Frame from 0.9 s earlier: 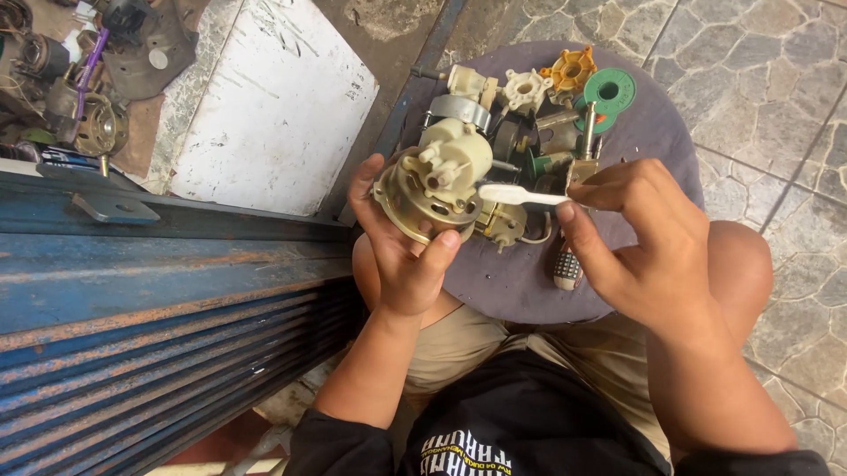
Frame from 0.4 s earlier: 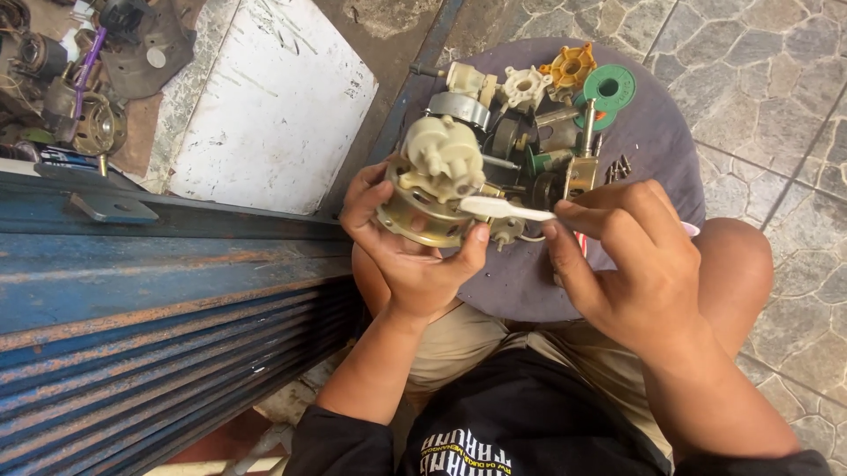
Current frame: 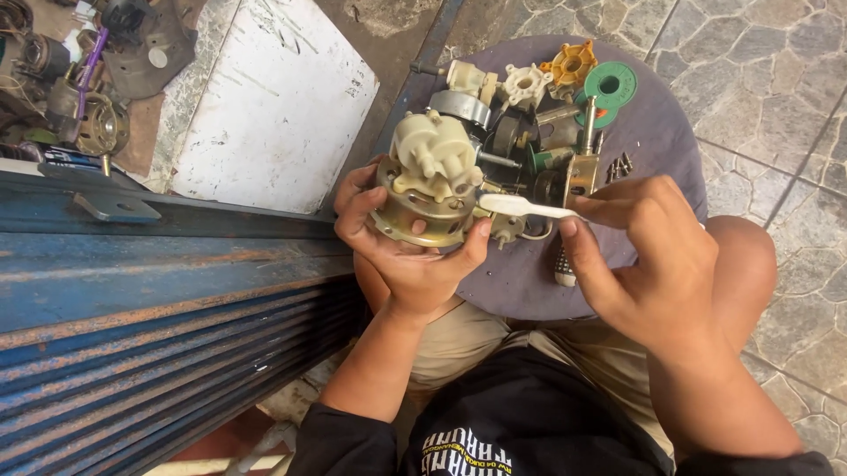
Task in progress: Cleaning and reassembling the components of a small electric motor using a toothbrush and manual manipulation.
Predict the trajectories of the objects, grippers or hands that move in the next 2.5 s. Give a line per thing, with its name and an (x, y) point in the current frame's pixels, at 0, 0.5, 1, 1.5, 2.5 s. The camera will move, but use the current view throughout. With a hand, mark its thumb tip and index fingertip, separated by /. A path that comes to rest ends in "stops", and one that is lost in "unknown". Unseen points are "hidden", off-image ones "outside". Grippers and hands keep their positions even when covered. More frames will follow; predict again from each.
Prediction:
small metal motor with cream plastic gearbox: (430, 182) (448, 196) (442, 187) (421, 183) (470, 200)
white toothbrush: (559, 213) (540, 223) (545, 217) (572, 205) (581, 195)
left hand: (479, 216)/(382, 191) (492, 213)/(414, 228) (489, 205)/(410, 219) (408, 235)/(376, 154) (392, 178)/(498, 172)
right hand: (568, 220)/(584, 209) (548, 234)/(559, 219) (552, 227)/(563, 213) (573, 214)/(591, 199) (516, 207)/(532, 172)

